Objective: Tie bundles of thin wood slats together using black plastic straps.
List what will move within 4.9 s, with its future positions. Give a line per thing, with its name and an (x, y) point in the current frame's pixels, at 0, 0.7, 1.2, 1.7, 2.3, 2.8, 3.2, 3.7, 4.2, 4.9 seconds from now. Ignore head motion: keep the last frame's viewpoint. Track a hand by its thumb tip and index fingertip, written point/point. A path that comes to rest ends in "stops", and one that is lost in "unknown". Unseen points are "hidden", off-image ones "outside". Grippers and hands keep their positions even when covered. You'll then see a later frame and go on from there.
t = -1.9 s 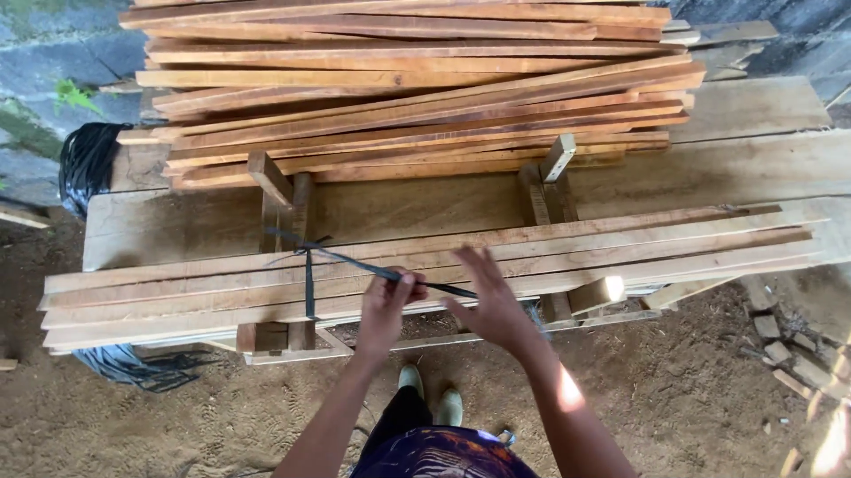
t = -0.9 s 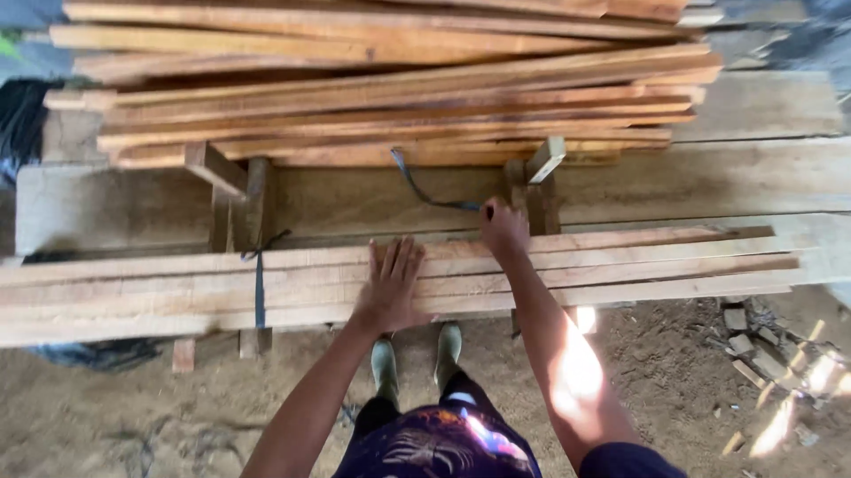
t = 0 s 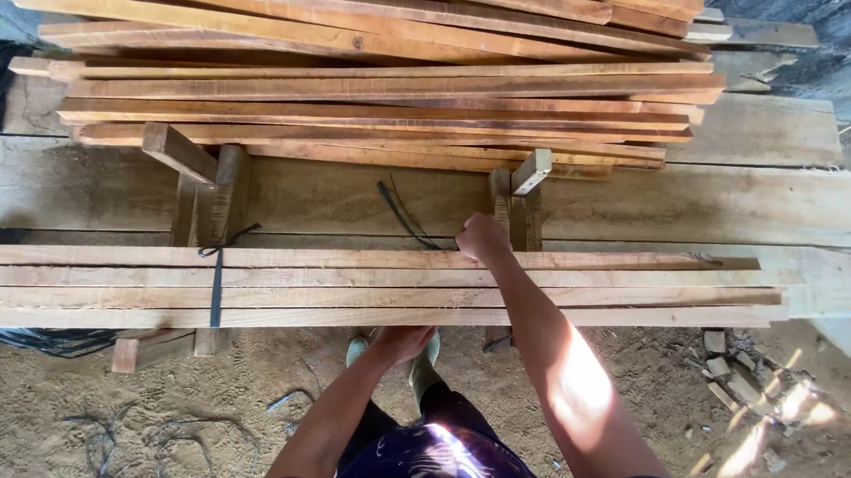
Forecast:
black plastic strap: (415, 230) (497, 319) (499, 262) (516, 287) (484, 285) (479, 283) (487, 302) (491, 286) stops
left hand: (439, 331)/(442, 319) (446, 333)/(463, 319) (466, 353)/(484, 339) (474, 357)/(481, 354) (479, 283)/(492, 266) (487, 253)/(492, 249) (485, 283)/(489, 281) (499, 256)/(490, 250) (497, 257)/(487, 253) (489, 252)/(464, 250)
right hand: (466, 237)/(465, 245) (474, 230)/(479, 231) (506, 288)/(501, 279) (540, 294)/(517, 280) (511, 243)/(505, 236) (491, 241)/(486, 237) (488, 238)/(482, 239) (498, 244)/(498, 233) (498, 245)/(497, 231) (491, 258)/(491, 253)

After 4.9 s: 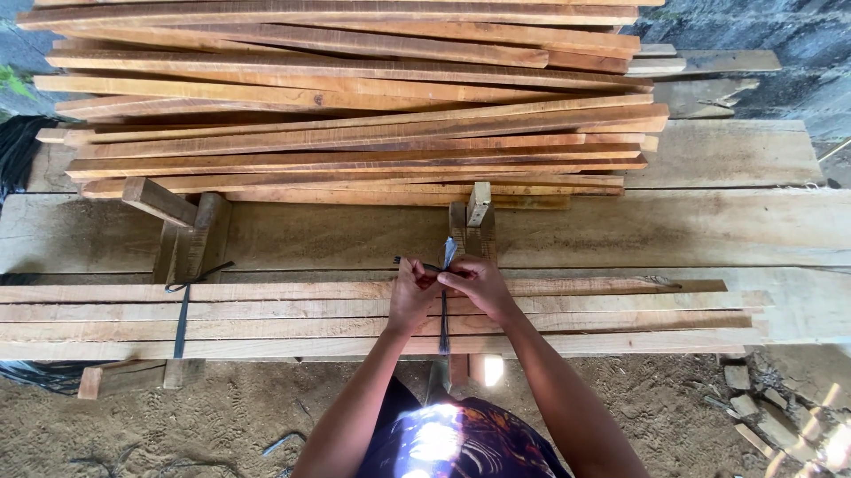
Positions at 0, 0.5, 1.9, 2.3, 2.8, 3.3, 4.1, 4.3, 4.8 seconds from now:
left hand: (444, 272)/(422, 272) (444, 286)/(425, 289) (435, 292)/(431, 292) (435, 276)/(440, 278) (438, 281)/(440, 280) (440, 278)/(439, 279) (420, 260)/(423, 272) stops
right hand: (442, 278)/(444, 274) (445, 269)/(444, 271) (444, 291)/(438, 282) (446, 288)/(447, 284) (435, 287)/(446, 285) (442, 279)/(444, 277) (437, 248)/(436, 258) (435, 234)/(435, 248) (435, 226)/(439, 239)

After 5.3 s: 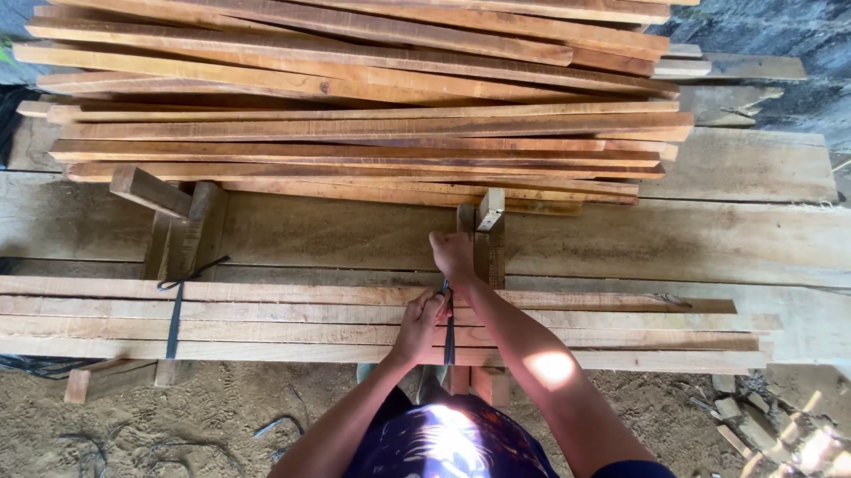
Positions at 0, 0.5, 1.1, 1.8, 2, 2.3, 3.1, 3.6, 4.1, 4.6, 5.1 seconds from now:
black plastic strap: (449, 321) (456, 332) (460, 334) (455, 341) (454, 336) (450, 334) (451, 337) (452, 328) (459, 326) stops
left hand: (440, 299)/(441, 319) (452, 313)/(458, 327) (447, 306)/(454, 329) (447, 312)/(450, 332) (448, 304)/(453, 323) (438, 304)/(446, 325) (440, 324)/(452, 320) (447, 293)/(444, 310) (448, 250)/(448, 264) (453, 283)/(445, 300) (454, 274)/(453, 293)
right hand: (437, 233)/(444, 255) (435, 247)/(442, 261) (470, 233)/(468, 257) (425, 258)/(435, 271) (426, 250)/(437, 262) (437, 238)/(440, 254) (420, 260)/(433, 273) (472, 235)/(472, 260) (473, 312)/(460, 298) (472, 312)/(459, 294) (476, 314)/(461, 300)

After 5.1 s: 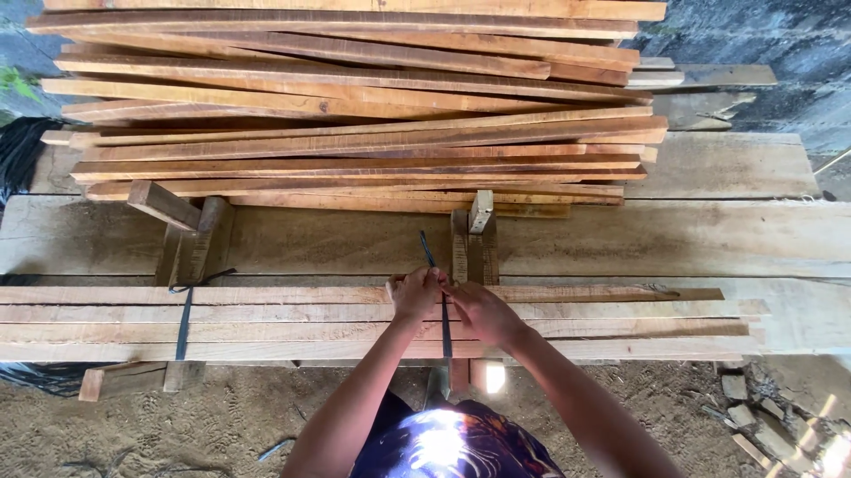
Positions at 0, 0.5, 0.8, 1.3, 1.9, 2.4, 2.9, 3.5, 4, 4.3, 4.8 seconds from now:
left hand: (439, 268)/(439, 287) (446, 283)/(448, 283) (452, 290)/(448, 286) (447, 285)/(438, 283) (449, 285)/(441, 285) (443, 291)/(441, 288) (441, 297)/(443, 283) (435, 292)/(425, 292) (435, 286)/(422, 281) (440, 288)/(432, 281) (445, 292)/(438, 285)
right hand: (459, 304)/(445, 291) (460, 264)/(452, 252) (435, 256)/(426, 248) (449, 288)/(449, 273) (448, 292)/(444, 284) (445, 292)/(441, 284) (445, 294)/(440, 281) (442, 292)/(441, 289) (445, 288)/(440, 286) (447, 283)/(444, 282) (442, 281)/(438, 282)

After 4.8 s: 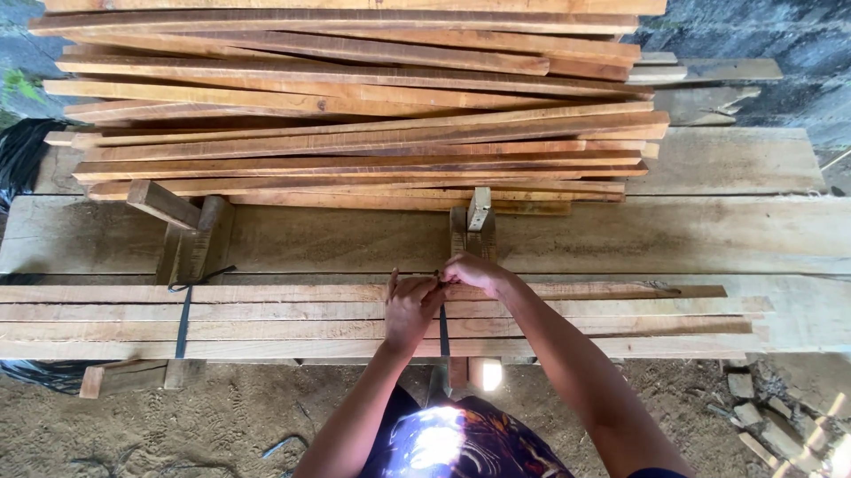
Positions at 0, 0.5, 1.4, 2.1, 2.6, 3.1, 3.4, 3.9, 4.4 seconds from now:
bundle of pale wood slats: (324, 320) (324, 320) (324, 320) (324, 320) (317, 328) (324, 333) (334, 325) (326, 323) (334, 287)
left hand: (445, 290)/(438, 283) (437, 288)/(434, 290) (434, 300)/(434, 302) (358, 309)/(352, 281) (261, 309)/(247, 278) (259, 373)/(263, 310) (258, 344)/(268, 298) (250, 346)/(268, 299) (244, 309)/(269, 254)
right hand: (443, 278)/(439, 280) (440, 274)/(444, 276) (450, 254)/(445, 235) (449, 255)/(459, 271) (406, 323)/(427, 289) (426, 353)/(413, 309) (430, 348)/(416, 307) (435, 349)/(419, 303) (435, 312)/(428, 253)

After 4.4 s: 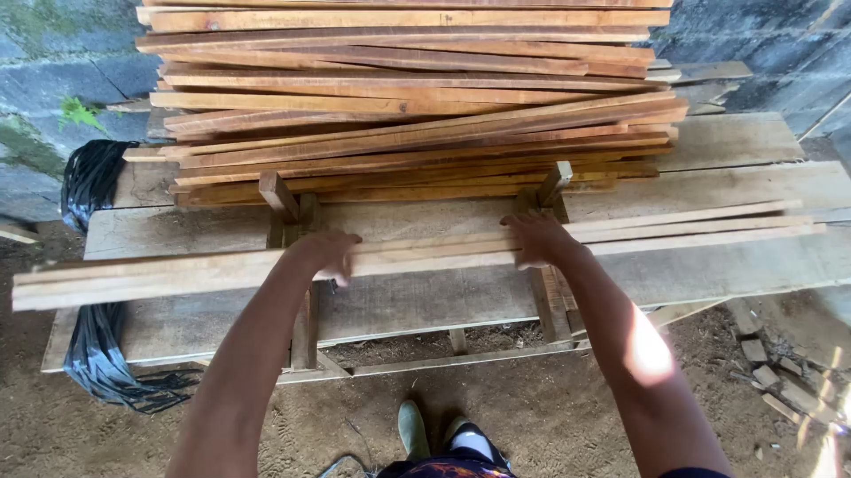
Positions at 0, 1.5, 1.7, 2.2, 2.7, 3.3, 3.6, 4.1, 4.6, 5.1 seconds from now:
bundle of pale wood slats: (432, 254) (428, 240) (439, 239) (427, 245) (425, 246) (429, 247) (433, 247) (425, 249) (420, 246) (414, 240)
left hand: (346, 285)/(360, 236) (352, 265)/(345, 223) (373, 265)/(360, 223) (495, 261)/(484, 219) (527, 258)/(522, 215) (530, 258)/(523, 214) (543, 256)/(523, 217) (537, 256)/(525, 213) (423, 262)/(409, 217) (365, 264)/(339, 227)
right hand: (519, 271)/(504, 221) (490, 252)/(500, 212) (493, 254)/(502, 213) (551, 256)/(541, 203) (594, 246)/(610, 205) (593, 245)/(611, 210) (592, 244)/(614, 210) (595, 246)/(616, 210) (572, 252)/(591, 205) (445, 260)/(459, 213)

